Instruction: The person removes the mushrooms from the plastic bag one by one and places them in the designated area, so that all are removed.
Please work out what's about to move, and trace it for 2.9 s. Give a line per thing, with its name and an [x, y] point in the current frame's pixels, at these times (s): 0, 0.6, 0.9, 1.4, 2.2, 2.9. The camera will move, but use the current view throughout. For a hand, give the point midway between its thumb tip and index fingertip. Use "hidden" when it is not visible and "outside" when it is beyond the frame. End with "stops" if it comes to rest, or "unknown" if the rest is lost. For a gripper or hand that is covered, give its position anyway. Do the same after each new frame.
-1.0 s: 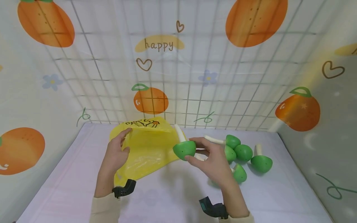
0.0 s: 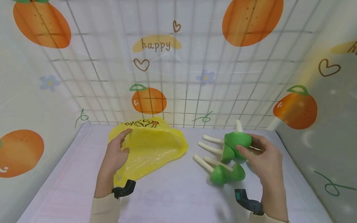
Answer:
green-capped toy mushroom with white stem: [239, 139] [265, 147] [273, 153] [275, 168] [254, 172] [255, 175]
right hand: [250, 139] [277, 146] [286, 151] [286, 166] [267, 175] [267, 167]

